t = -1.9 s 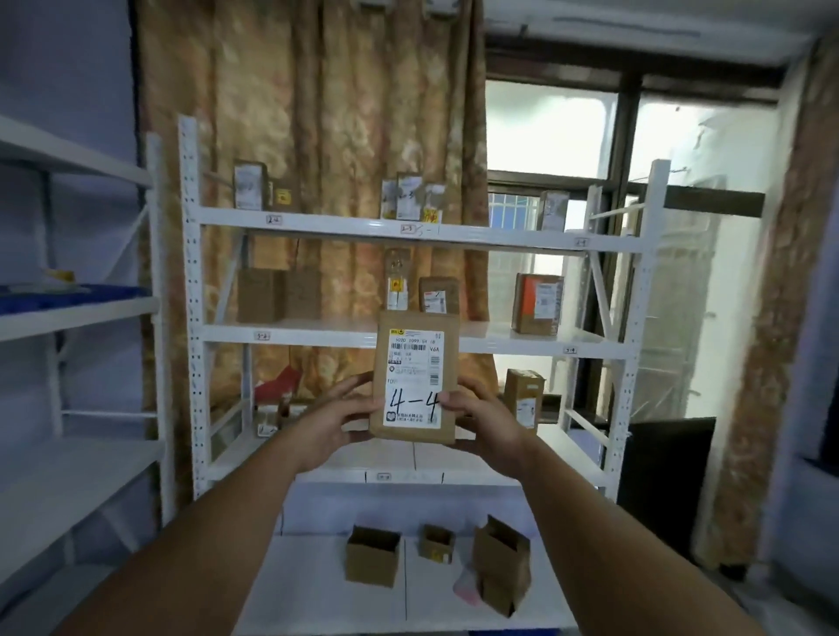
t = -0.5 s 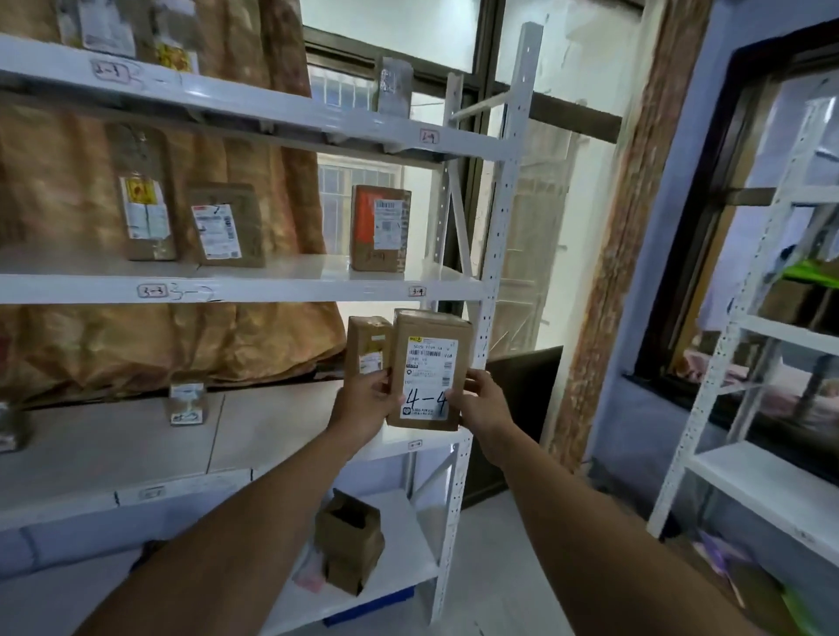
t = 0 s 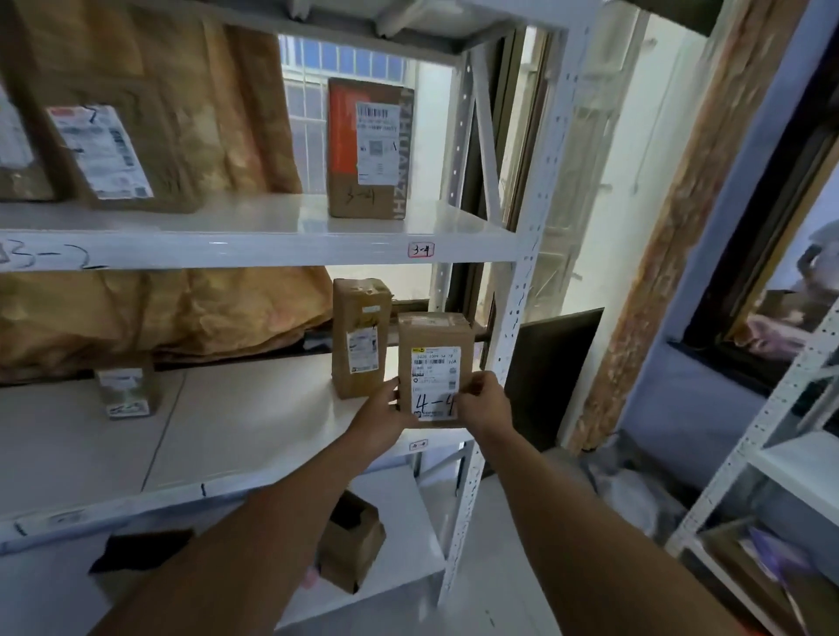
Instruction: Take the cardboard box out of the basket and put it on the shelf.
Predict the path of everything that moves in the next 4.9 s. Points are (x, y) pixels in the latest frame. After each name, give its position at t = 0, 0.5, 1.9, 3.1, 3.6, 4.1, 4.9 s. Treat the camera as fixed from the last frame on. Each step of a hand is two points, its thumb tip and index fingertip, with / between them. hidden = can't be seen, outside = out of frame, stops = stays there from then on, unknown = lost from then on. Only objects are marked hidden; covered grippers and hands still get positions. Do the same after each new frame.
cardboard box marked 4-4: (434, 370) (435, 359) (420, 357) stops
left hand: (419, 420)/(421, 386) (435, 395)/(424, 369) (377, 391)/(365, 386) unknown
right hand: (459, 397)/(463, 382) (444, 381)/(446, 372) (401, 391)/(409, 379) unknown

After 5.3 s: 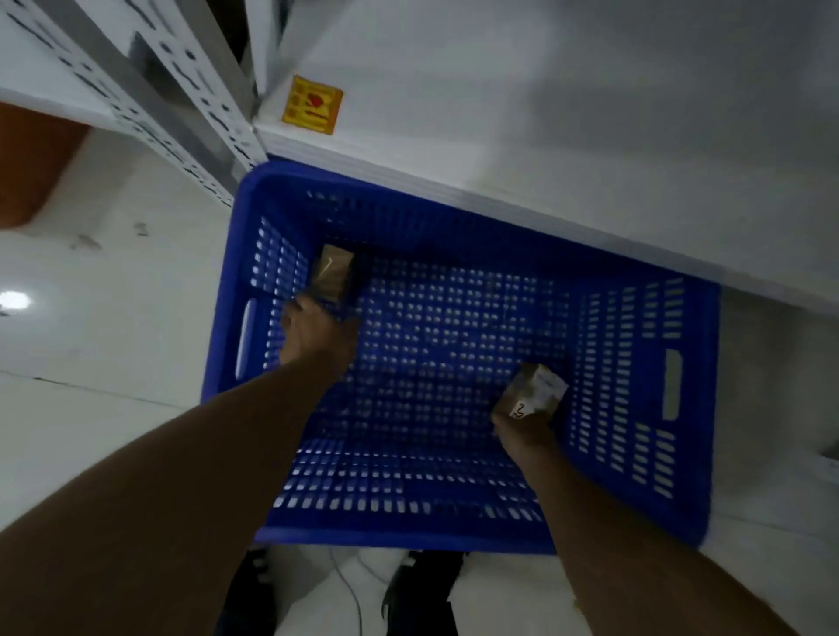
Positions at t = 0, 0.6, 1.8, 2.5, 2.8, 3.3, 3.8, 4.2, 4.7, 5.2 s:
small cardboard box marked 3-4: (532, 393) (510, 389) (495, 352) hidden hidden hidden hidden hidden hidden hidden
small cardboard box marked 4-3: (332, 273) (409, 323) (435, 333) hidden hidden hidden hidden hidden hidden hidden
left hand: (354, 309)/(295, 291) (382, 358)/(397, 321) (410, 347)/(381, 325) unknown
right hand: (486, 411)/(531, 418) (485, 403)/(525, 417) (492, 369)/(498, 370) unknown

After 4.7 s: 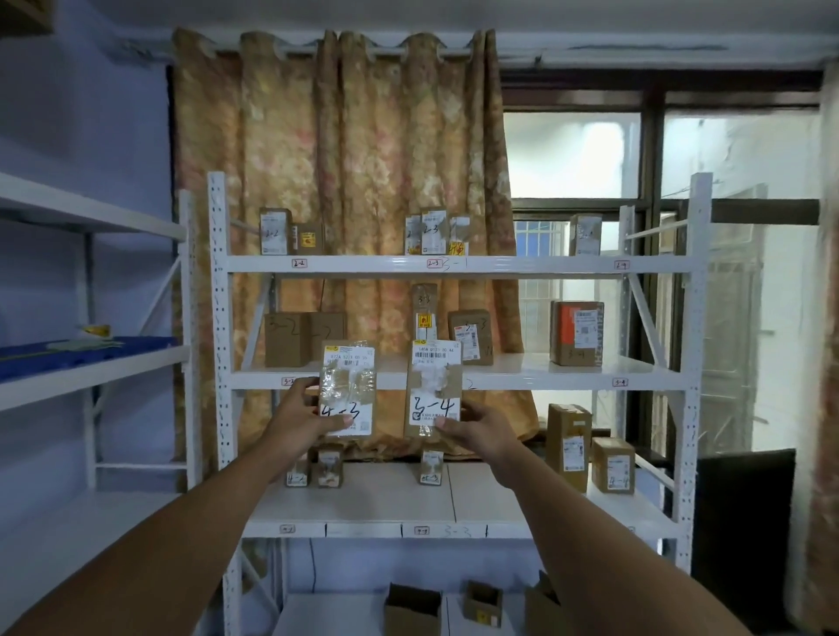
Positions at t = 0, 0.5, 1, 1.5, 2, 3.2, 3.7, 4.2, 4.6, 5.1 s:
small cardboard box marked 3-4: (434, 388) (440, 392) (574, 430) (681, 392) (645, 356) (619, 345) stops
small cardboard box marked 4-3: (346, 389) (353, 397) (493, 424) (598, 427) (576, 422) (535, 422) (544, 415) (568, 444) (519, 454) (471, 461)
left hand: (352, 425)/(327, 384) (362, 428)/(335, 393) (498, 451)/(473, 421) (609, 449)/(580, 424) (585, 440)/(561, 421) (548, 438)/(524, 425) (558, 430)/(535, 420) (564, 465)/(551, 443) (514, 467)/(510, 462) (456, 487)/(464, 468)
right hand: (438, 427)/(440, 408) (441, 422)/(449, 404) (584, 458)/(591, 443) (688, 413)/(696, 402) (652, 370)/(661, 363) (639, 362)/(644, 355) (571, 420)/(570, 424) (589, 467)/(586, 456) (533, 475)/(535, 466) (460, 478)/(479, 467)

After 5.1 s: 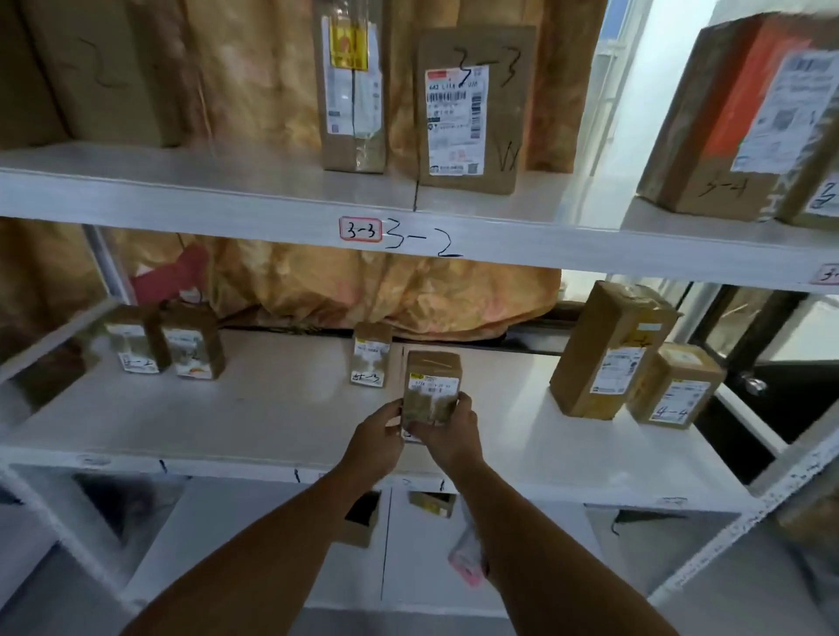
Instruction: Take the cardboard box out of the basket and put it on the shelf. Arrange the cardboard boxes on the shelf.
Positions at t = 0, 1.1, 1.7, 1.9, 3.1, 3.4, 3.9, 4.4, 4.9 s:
small cardboard box marked 4-3: (430, 393) (427, 361) (432, 356) (434, 360) (432, 372) stops
small cardboard box marked 4-2: (136, 341) (136, 341) (136, 341) (136, 341) (136, 341) (136, 341) (138, 340) (122, 351) (43, 339)
small cardboard box with orange-marked label: (193, 344) (193, 344) (193, 344) (193, 344) (193, 344) (193, 344) (190, 347) (186, 355) (105, 343)
left hand: (392, 441)/(413, 405) (372, 389)/(340, 378) (394, 366)/(353, 353) (394, 373)/(355, 360) (186, 381)/(166, 363) (116, 352)/(89, 323) (136, 339)/(150, 310) (120, 353)/(132, 320) (64, 328)/(69, 315)
right hand: (401, 429)/(444, 400) (394, 374)/(441, 372) (405, 362)/(444, 361) (408, 368)/(445, 366) (219, 378)/(250, 363) (149, 339)/(187, 311) (174, 338)/(184, 308) (171, 351)/(185, 314) (88, 313)/(108, 290)

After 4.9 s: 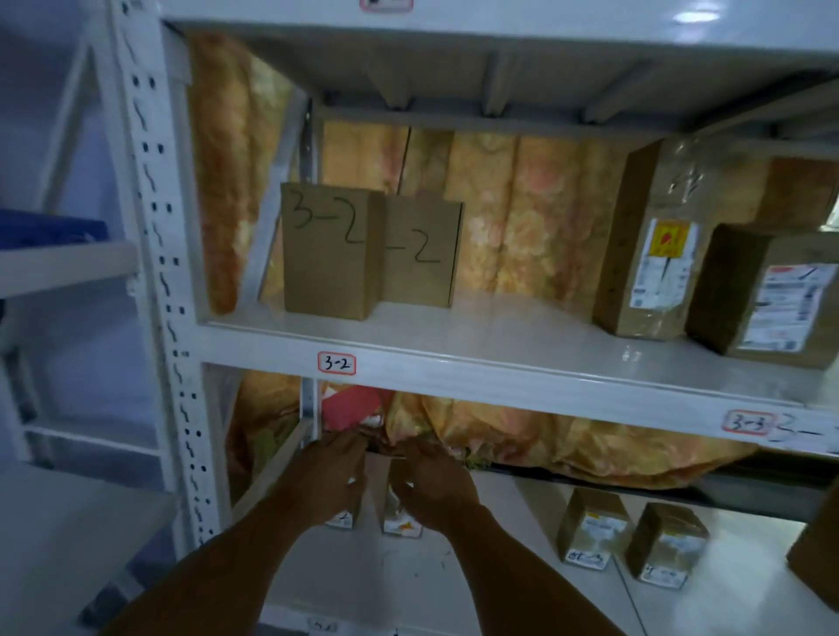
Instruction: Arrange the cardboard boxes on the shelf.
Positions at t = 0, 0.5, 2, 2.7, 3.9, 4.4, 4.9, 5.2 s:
small cardboard box with orange-marked label: (402, 505) (417, 518) (417, 518) hidden hidden hidden hidden hidden
tall cardboard box marked 3-3: (655, 240) (655, 240) (655, 240) (655, 240) (627, 240) (645, 250) (674, 243) (684, 254)
wide cardboard box marked 3-3: (770, 295) (770, 295) (770, 295) (770, 295) (758, 297) (786, 302) (819, 303) (830, 303)
left hand: (359, 483)/(357, 467) (333, 295)/(305, 262) (293, 308)/(271, 299) (733, 338)/(649, 308) (713, 289)/(643, 246) (722, 298)/(644, 255) (749, 310)/(650, 270) (816, 290)/(757, 268)
right hand: (396, 473)/(398, 444) (419, 332)/(425, 315) (323, 320)/(336, 318) (833, 355)/(827, 331) (773, 249)/(823, 224) (803, 249)/outside outside outside

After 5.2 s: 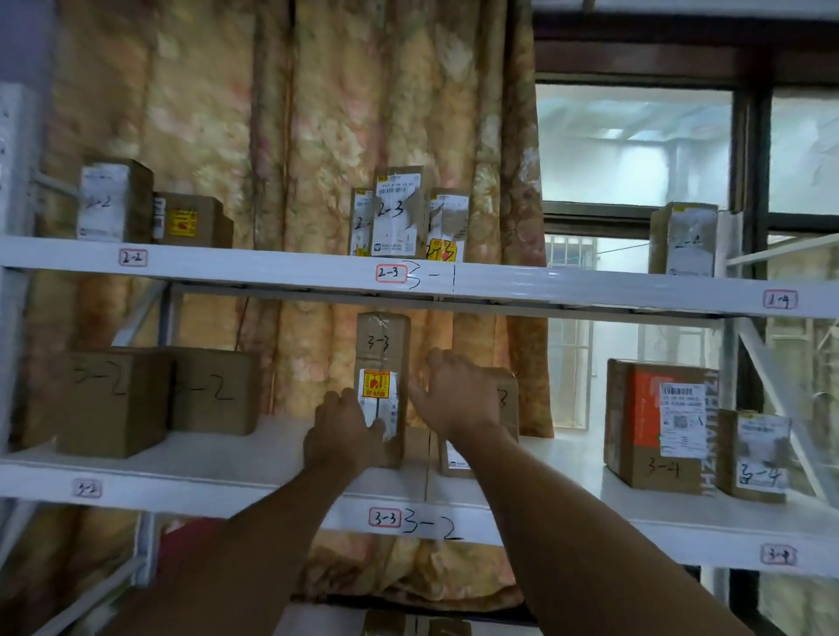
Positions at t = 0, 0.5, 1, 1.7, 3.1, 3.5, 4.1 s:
white-labelled cardboard box marked 2-3: (399, 212) (399, 212) (399, 212) (399, 212) (396, 217) (396, 217) (477, 231)
left hand: (380, 417)/(355, 404) (327, 225)/(327, 222) (349, 232)/(337, 219) (358, 250)/(366, 250) (392, 237)/(397, 223) (395, 244)/(390, 232) (605, 224)/(597, 237)
right hand: (410, 371)/(429, 359) (434, 216)/(442, 216) (445, 244)/(469, 235) (442, 260)/(452, 256) (406, 230)/(424, 226) (408, 243)/(430, 234) (675, 235)/(673, 250)

